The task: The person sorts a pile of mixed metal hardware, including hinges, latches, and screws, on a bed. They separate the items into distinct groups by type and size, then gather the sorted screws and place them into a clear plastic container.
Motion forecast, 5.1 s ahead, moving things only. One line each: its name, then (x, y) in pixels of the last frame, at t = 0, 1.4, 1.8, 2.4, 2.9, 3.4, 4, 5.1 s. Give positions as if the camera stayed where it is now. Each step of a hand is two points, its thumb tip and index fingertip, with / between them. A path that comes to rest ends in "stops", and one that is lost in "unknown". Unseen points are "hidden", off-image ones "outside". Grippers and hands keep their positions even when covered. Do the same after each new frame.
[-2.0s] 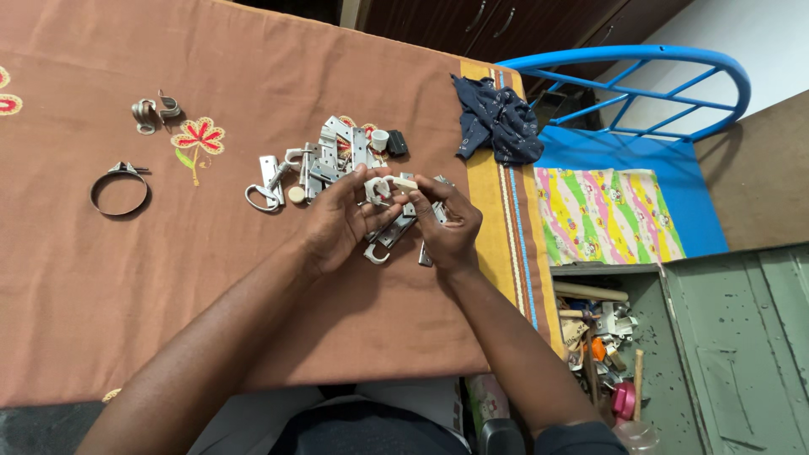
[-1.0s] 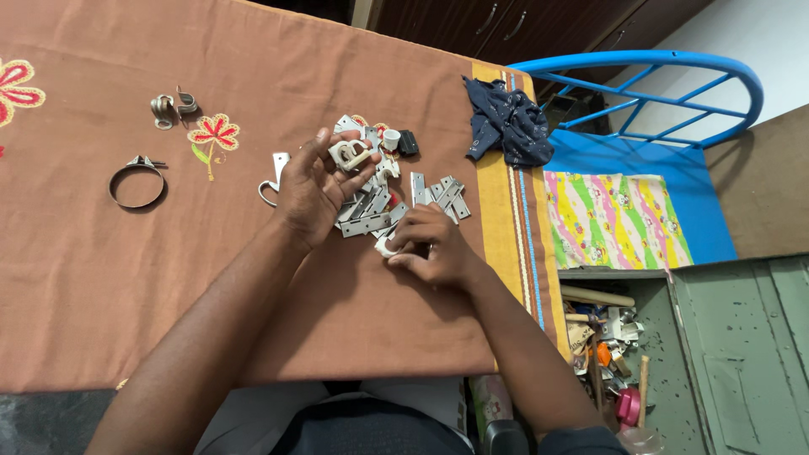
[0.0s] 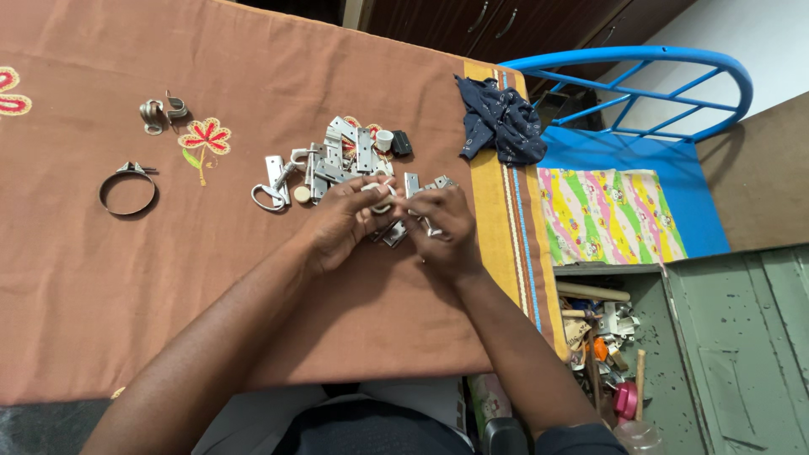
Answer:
bunch of white plastic clips: (378, 197) (356, 178) (361, 173) (363, 179) (338, 168) (319, 153) (77, 283) (122, 276)
left hand: (382, 184)/(393, 181) (341, 150)/(368, 154) (344, 149)/(365, 147) (355, 153)/(371, 153) (354, 154)/(360, 150) (313, 139)/(325, 134) (102, 272)/(84, 254) (216, 258)/(160, 204)
right hand: (403, 214)/(402, 200) (373, 182)/(364, 164) (383, 173)/(372, 147) (384, 166)/(392, 160) (406, 164)/(398, 154) (390, 179)/(381, 171) (379, 186)/(366, 177) (439, 160)/(431, 149)

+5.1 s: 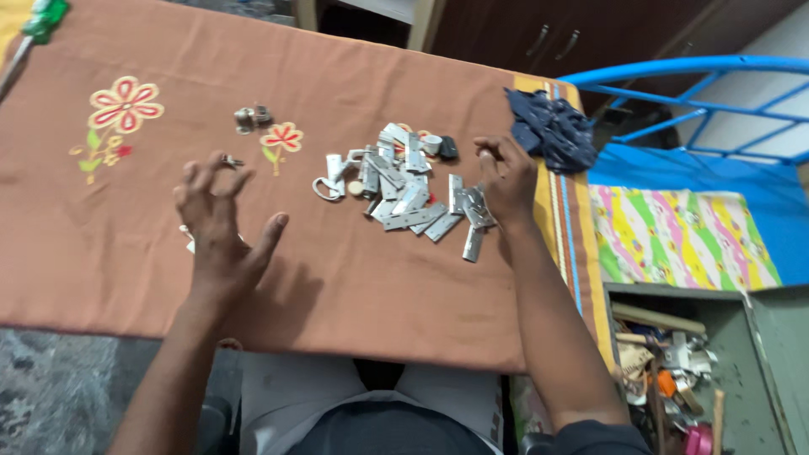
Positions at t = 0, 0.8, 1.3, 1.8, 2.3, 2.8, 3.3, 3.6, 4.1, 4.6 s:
small white nail clip: (355, 155) (355, 155) (355, 155) (355, 155) (355, 155) (367, 153) (345, 173) (244, 244) hidden hidden
white cylindrical knob: (431, 144) (435, 139) (450, 152) (484, 143) (485, 160) (484, 159) (478, 160) stops
left hand: (288, 224)/(252, 173) (437, 149)/(438, 140) (446, 147)/(459, 155) (388, 122)/(392, 116) (356, 160)/(352, 148) (366, 151)/(361, 145) (364, 170)/(358, 156) (255, 240)/(239, 222) (221, 219)/(198, 204) (361, 198)/(354, 176)
right hand: (487, 153)/(479, 143) (473, 168)/(469, 145) (454, 164)/(468, 136) (482, 149)/(490, 131) (483, 165)/(488, 147) (480, 167)/(484, 148) (474, 165)/(480, 147) (474, 165)/(477, 150) stops

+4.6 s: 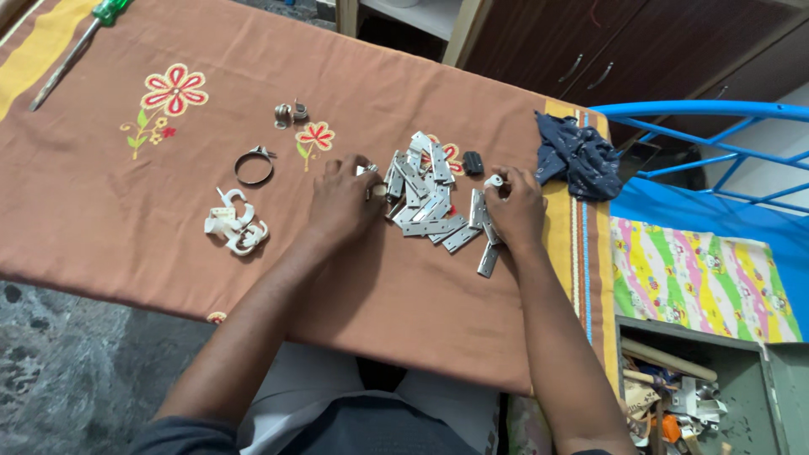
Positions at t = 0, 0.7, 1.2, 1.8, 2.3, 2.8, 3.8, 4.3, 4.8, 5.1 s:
round beige cap: (379, 190) (379, 136) (378, 126) stops
metal ring with socket key: (360, 192) (360, 192) (360, 192) (360, 192) (360, 192) (363, 195) (369, 199) (368, 157) (416, 158) (442, 171)
keys with beige tag: hidden hidden hidden hidden hidden hidden (442, 188) (459, 175) (460, 185) (453, 189)
rusty bolt: (394, 211) (394, 211) (401, 219) (402, 235) stops
open steel hinge: hidden hidden hidden hidden (411, 175) (415, 164) (408, 125) stops
left hand: (382, 205)/(378, 184) (379, 139)/(374, 125) (401, 223)/(388, 219) (374, 181)/(381, 177) (388, 151)/(390, 141) (420, 169)/(405, 149) (380, 183)/(364, 172) (370, 165)/(355, 166) (416, 144)/(424, 145) (447, 179)/(452, 167)
right hand: (488, 188)/(495, 171) (491, 191)/(497, 173) (489, 191)/(494, 174) (424, 220)/(407, 195) (437, 210)/(437, 203) (469, 192)/(474, 191) (447, 196)/(459, 190) (489, 164)/(483, 171) (499, 167)/(484, 173) (498, 169)/(483, 172)

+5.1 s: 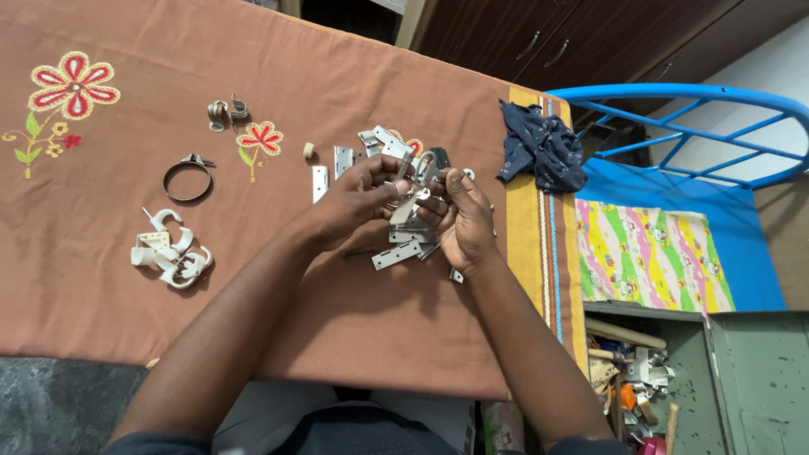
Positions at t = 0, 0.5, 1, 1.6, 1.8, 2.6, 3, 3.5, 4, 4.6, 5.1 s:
metal ring with socket key: (399, 177) (392, 179) (385, 163) (386, 168) (383, 175) (394, 202) (397, 200) (395, 193) (396, 185) stops
keys with beige tag: (412, 196) (414, 205) (413, 205) (435, 193) (438, 185) (442, 185) (444, 187) (447, 185) (424, 192) (422, 201) (425, 203)
left hand: (405, 188)/(410, 172) (405, 213)/(407, 165) (398, 190)/(394, 164) (395, 173)/(391, 180) (407, 183)/(398, 178) (403, 206)/(411, 185) (404, 209)/(409, 188) (409, 199)/(411, 183) (409, 192)/(407, 191) (410, 198)/(414, 187) (415, 200)/(415, 195)
right hand: (460, 173)/(444, 176) (449, 175)/(439, 178) (411, 206)/(416, 190) (441, 194)/(435, 192) (441, 185)/(440, 183) (444, 182)/(446, 186) (451, 180)/(452, 189) (457, 178)/(457, 184) (434, 185)/(435, 171) (439, 186)/(436, 182) (436, 187)/(433, 182)

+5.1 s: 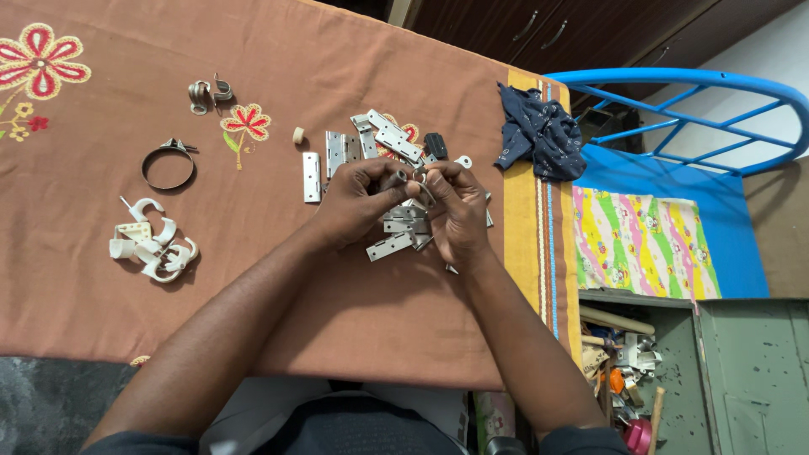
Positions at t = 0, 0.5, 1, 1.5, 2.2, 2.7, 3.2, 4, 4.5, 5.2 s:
metal ring with socket key: (398, 179) (400, 181) (417, 188) (407, 189) (397, 194) (376, 161) (388, 149) (406, 183) (405, 190) (375, 151)
keys with beige tag: (423, 193) (423, 185) (428, 189) (420, 184) (422, 189) (424, 188) (428, 201) (411, 201) (403, 210) hidden
left hand: (413, 191)/(413, 185) (401, 182)/(404, 165) (406, 199)/(413, 178) (402, 194)/(399, 179) (412, 195)/(411, 185) (389, 176)/(397, 161) (391, 167)/(388, 142) (403, 172)/(415, 175) (408, 189)/(418, 172) (386, 167)/(396, 136)
right hand: (435, 177)/(432, 171) (430, 176)/(430, 167) (439, 170)/(437, 166) (436, 175)/(434, 180) (429, 190)/(428, 181) (440, 180)/(440, 182) (449, 181)/(452, 182) (433, 177)/(431, 184) (433, 172)/(430, 182) (408, 186)/(411, 187)

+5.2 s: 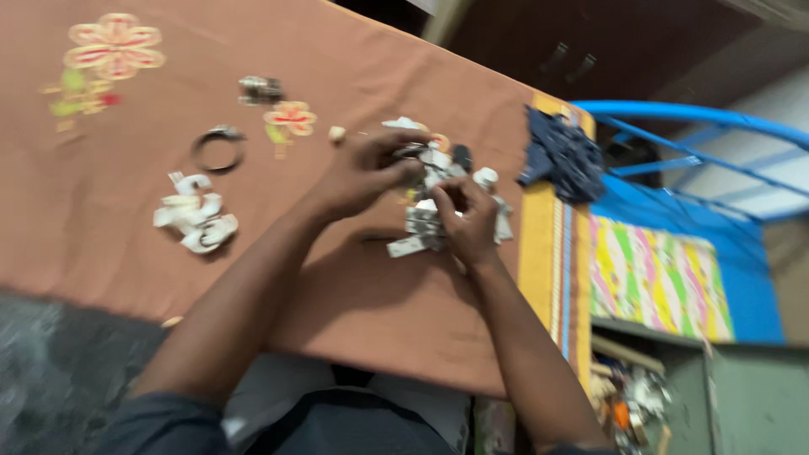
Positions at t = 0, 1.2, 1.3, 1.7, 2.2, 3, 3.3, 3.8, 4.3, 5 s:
metal ring with socket key: (410, 154) (88, 210) (87, 204) (94, 199) stops
keys with beige tag: hidden (90, 198) (91, 191) (89, 178) stops
folded steel hinge: (407, 246) (407, 246) (407, 246) (407, 246) (407, 246) (407, 246) (412, 247) (421, 240) (461, 185) (464, 183)
open steel hinge: (376, 156) (376, 156) (376, 156) (376, 156) (376, 156) (376, 156) (376, 156) (376, 156) (390, 154) (401, 156)
left hand: (420, 167)/(431, 141) (81, 203)/(88, 184) (78, 195)/(84, 165) (293, 165)/(308, 152) (429, 179)/(429, 173) (396, 134)/(399, 132) (361, 136)/(356, 129) (370, 156)/(363, 144) (408, 173)/(378, 147) (400, 148)/(388, 146)
right hand: (435, 190)/(438, 192) (432, 201)/(435, 198) (447, 197)/(448, 193) (490, 189)/(487, 177) (480, 192)/(479, 176) (411, 238)/(412, 215) (399, 256)/(398, 237) (428, 249)/(433, 236) (471, 189)/(479, 176) (473, 188)/(478, 166)

